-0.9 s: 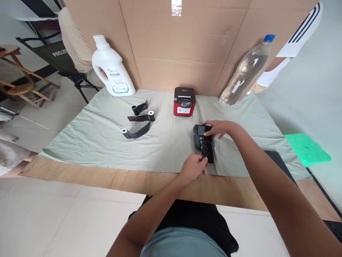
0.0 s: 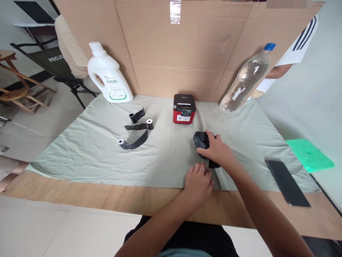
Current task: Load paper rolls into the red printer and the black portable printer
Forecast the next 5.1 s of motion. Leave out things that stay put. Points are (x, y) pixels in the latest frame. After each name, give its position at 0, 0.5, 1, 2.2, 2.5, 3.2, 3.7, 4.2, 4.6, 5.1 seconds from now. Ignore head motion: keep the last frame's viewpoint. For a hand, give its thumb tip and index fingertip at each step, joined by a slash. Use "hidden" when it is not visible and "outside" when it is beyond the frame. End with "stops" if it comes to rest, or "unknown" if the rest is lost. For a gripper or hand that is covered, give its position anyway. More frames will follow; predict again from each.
black portable printer: (204, 143) (205, 136) (205, 135) (208, 112) stops
red printer with black lid: (184, 109) (184, 109) (184, 109) (184, 109) (185, 107) (191, 142) stops
left hand: (213, 180)/(211, 174) (215, 184)/(214, 170) (216, 185)/(214, 170) (190, 141)/(189, 126) (179, 114)/(177, 103) (184, 160)/(178, 142) (180, 157)/(180, 148) (173, 150)/(180, 148) (174, 149)/(181, 147) (175, 154)/(181, 152)
right hand: (198, 147)/(207, 131) (202, 140)/(207, 128) (201, 143)/(206, 132) (197, 119)/(205, 105) (182, 116)/(191, 102) (189, 161)/(204, 138) (189, 160)/(209, 138) (191, 161)/(207, 138) (190, 160)/(207, 138) (201, 160)/(205, 137)

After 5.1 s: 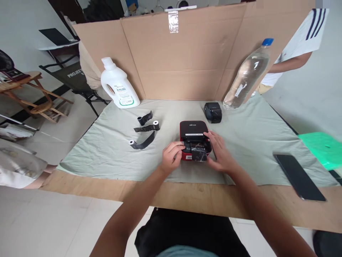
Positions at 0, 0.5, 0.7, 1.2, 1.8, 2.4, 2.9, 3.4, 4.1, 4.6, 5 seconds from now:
red printer with black lid: (194, 141) (194, 138) (192, 137) (192, 140) (192, 135) (190, 137) (194, 132) (189, 141) (193, 138) stops
black paper roll with white core: (154, 126) (154, 126) (154, 126) (154, 126) (154, 126) (154, 126) (152, 125) (162, 119) (195, 137) (194, 142) (197, 145)
black paper roll with white core: hidden (193, 141) (191, 139) (189, 134) (132, 143) (140, 150) (146, 147) stops
left hand: (180, 151)/(186, 149) (180, 151)/(186, 149) (181, 151)/(186, 149) (180, 152)/(185, 149) (182, 152)/(186, 148) (180, 151)/(186, 148) (184, 152)/(187, 150) (176, 147)/(181, 145) (188, 154)/(193, 152) (191, 152)/(195, 151) (194, 155)/(197, 156)
right hand: (205, 156)/(207, 134) (203, 121)/(198, 120) (197, 135)/(191, 136) (192, 137)/(191, 133) (134, 148)/(132, 145) (148, 149)/(143, 147) (150, 128)/(148, 125) (158, 120)/(154, 112) (195, 135)/(188, 130) (200, 131)/(198, 128) (206, 118)/(204, 119)

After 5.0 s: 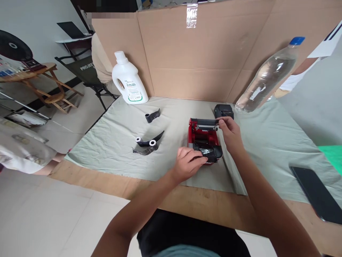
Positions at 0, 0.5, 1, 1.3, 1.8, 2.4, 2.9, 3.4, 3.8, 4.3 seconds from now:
left hand: (203, 159)/(206, 161) (192, 145)/(193, 141) (191, 140)/(189, 129) (191, 140)/(188, 129) (192, 141)/(189, 129) (192, 141)/(192, 129) (204, 151)/(210, 151) (204, 157)/(211, 154) (203, 158)/(210, 154) (198, 150)/(202, 143)
right hand: (219, 121)/(216, 122) (215, 141)/(218, 130) (214, 141)/(220, 128) (216, 141)/(219, 131) (215, 143)/(216, 132) stops

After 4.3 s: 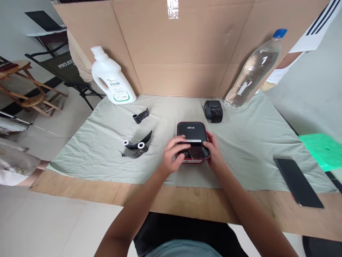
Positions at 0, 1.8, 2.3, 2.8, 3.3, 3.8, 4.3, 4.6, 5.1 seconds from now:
black portable printer: (213, 111) (213, 111) (213, 111) (211, 109) (207, 125) (198, 143) (200, 149) stops
red printer with black lid: (192, 141) (194, 137) (185, 103) stops
left hand: (185, 151)/(190, 143) (181, 138)/(178, 127) (178, 103)/(176, 95) unknown
right hand: (203, 142)/(204, 132) (198, 155)/(205, 135) (187, 112)/(192, 98) (205, 108)/(217, 97) (201, 132)/(216, 113) (190, 150)/(204, 131) (213, 137)/(214, 126) stops

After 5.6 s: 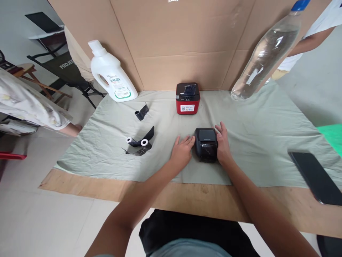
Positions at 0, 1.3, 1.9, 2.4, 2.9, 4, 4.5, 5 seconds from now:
left hand: (186, 150)/(197, 138) (187, 147)/(198, 137) (186, 144)/(192, 132) (189, 146)/(196, 138) (187, 142)/(192, 134) (196, 141)/(194, 143) (194, 141)/(193, 143) (195, 134)/(195, 135)

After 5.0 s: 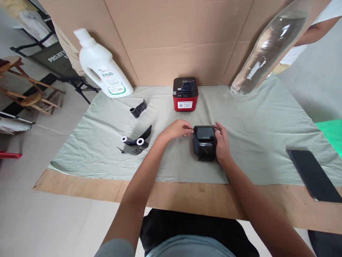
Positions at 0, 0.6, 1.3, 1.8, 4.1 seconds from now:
black portable printer: (205, 142) (204, 143) (204, 141) (204, 141) (202, 131)
black paper roll with white core: hidden hidden hidden (204, 136) (132, 114)
left hand: (193, 132)/(193, 134) (194, 132)/(194, 130) (196, 128)/(192, 132) (197, 122)/(192, 131) (194, 122)/(188, 133)
right hand: (217, 131)/(214, 123) (217, 131)/(215, 122) (216, 131)/(223, 120) (215, 131)/(219, 121) (135, 116)/(132, 113)

